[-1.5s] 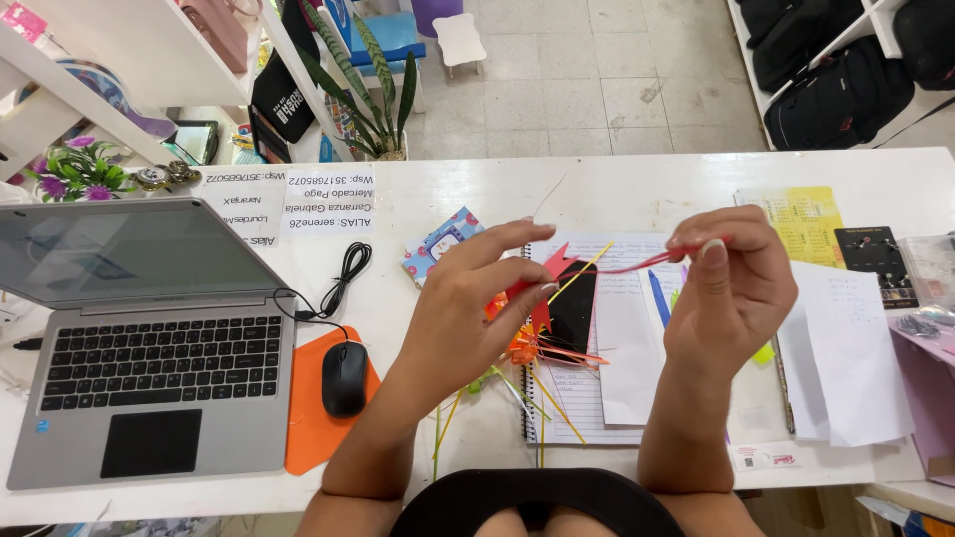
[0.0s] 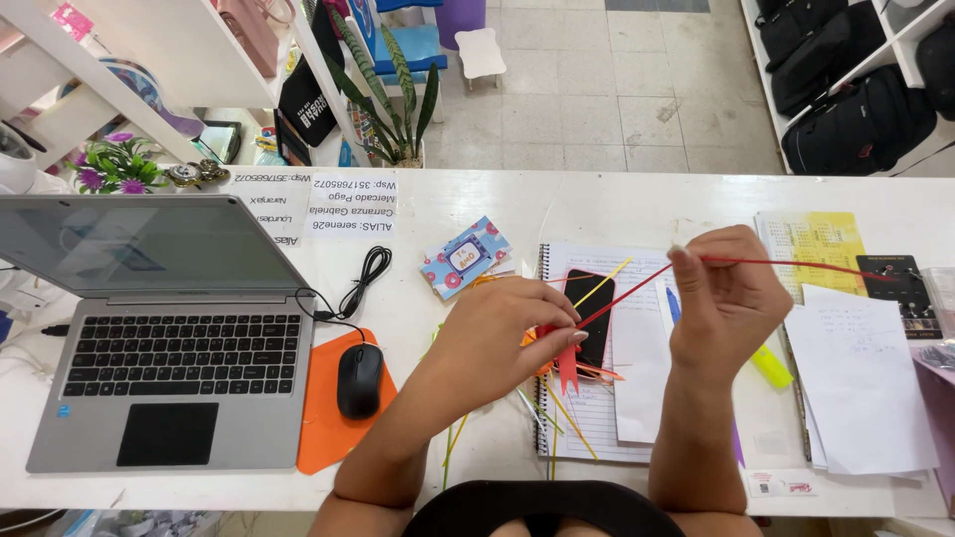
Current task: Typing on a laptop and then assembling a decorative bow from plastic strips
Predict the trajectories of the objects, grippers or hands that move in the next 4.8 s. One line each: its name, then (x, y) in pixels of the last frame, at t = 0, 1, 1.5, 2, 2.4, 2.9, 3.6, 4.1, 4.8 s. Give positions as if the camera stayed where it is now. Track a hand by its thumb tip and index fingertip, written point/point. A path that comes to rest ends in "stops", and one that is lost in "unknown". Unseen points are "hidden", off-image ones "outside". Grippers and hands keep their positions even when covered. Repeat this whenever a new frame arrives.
red ribbon pull bow: (558, 337) (560, 314) (561, 312) (567, 308) (561, 308) stops
left hand: (583, 334)/(572, 340) (576, 304)/(573, 297) (576, 302)/(575, 294) (578, 296)/(575, 293) (565, 288)/(573, 281) (569, 285)/(572, 282) (564, 280)/(560, 283) (566, 284)/(564, 291) (573, 291)/(574, 289)
right hand: (677, 241)/(687, 259) (574, 292)/(576, 283) (590, 273)/(585, 279) (597, 280)/(598, 280) (601, 274)/(600, 271) (606, 262)/(597, 262) (575, 284)/(569, 270) (572, 294)/(576, 281) (589, 302)/(586, 300)

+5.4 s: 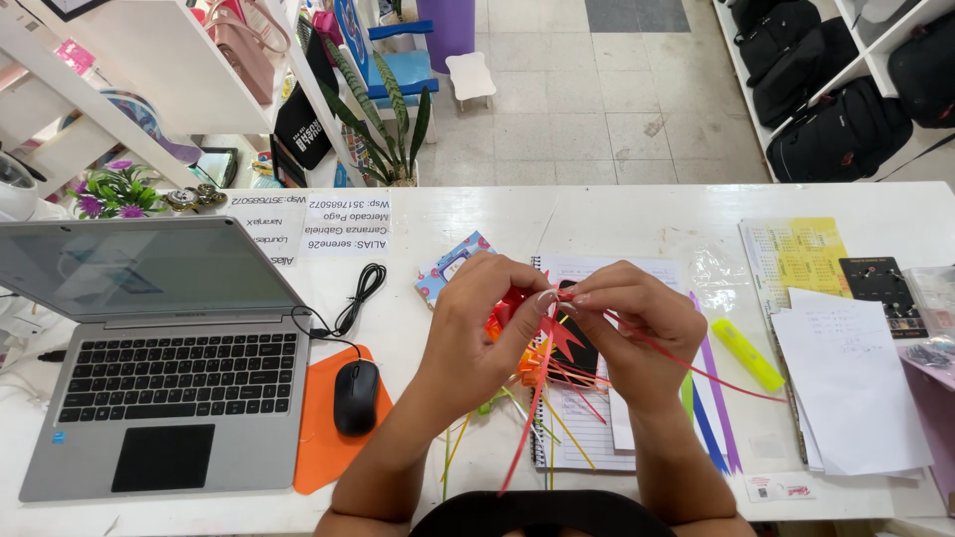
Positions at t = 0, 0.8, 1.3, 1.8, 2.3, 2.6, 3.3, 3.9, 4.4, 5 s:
red ribbon pull bow: (540, 313) (557, 304) (545, 306) (539, 315) (516, 310) (516, 304) (528, 304) (511, 289) (549, 288) (563, 278)
left hand: (549, 291)/(554, 292) (559, 320)/(582, 292) (541, 291)/(551, 293) (535, 286)/(563, 293) (560, 300)/(571, 285) (553, 292)/(555, 292) (537, 280)/(544, 283) (488, 263)/(504, 268) (470, 264)/(485, 265) (483, 265)/(491, 264)
right hand: (563, 303)/(573, 304) (565, 296)/(594, 305) (557, 306)/(576, 313) (568, 301)/(585, 311) (561, 303)/(575, 311) (556, 302)/(570, 311) (567, 300)/(561, 310) (586, 283)/(580, 286) (622, 259)/(621, 268) (644, 252)/(658, 257)

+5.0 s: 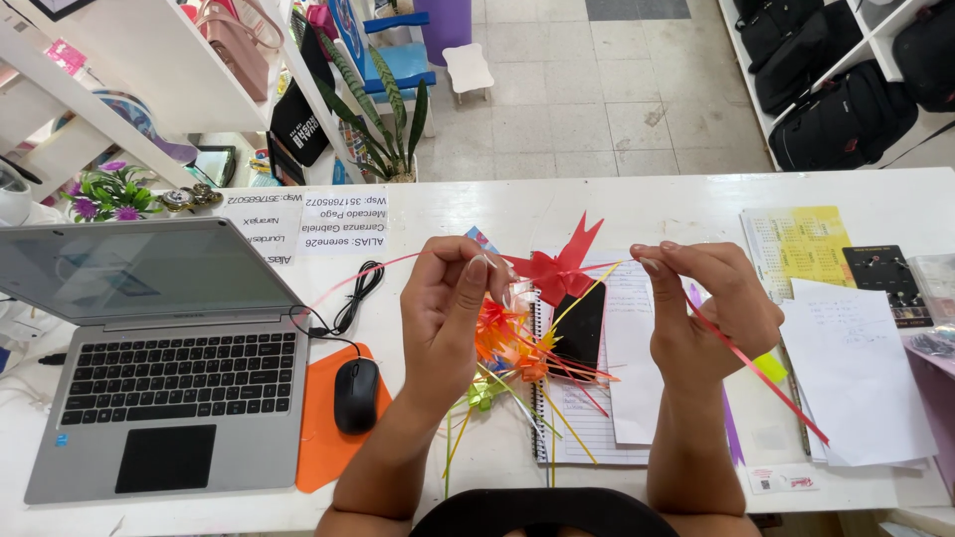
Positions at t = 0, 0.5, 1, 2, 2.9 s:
red ribbon pull bow: (558, 274) (576, 280) (602, 291) (580, 324) (577, 331)
left hand: (477, 264)/(486, 262) (488, 264)/(496, 270) (539, 275)/(510, 224) (594, 336)/(600, 304) (592, 341)/(601, 310)
right hand: (641, 247)/(655, 252) (672, 243)/(698, 254) (629, 250)/(650, 250) (621, 268)/(641, 261) (636, 257)/(657, 251)

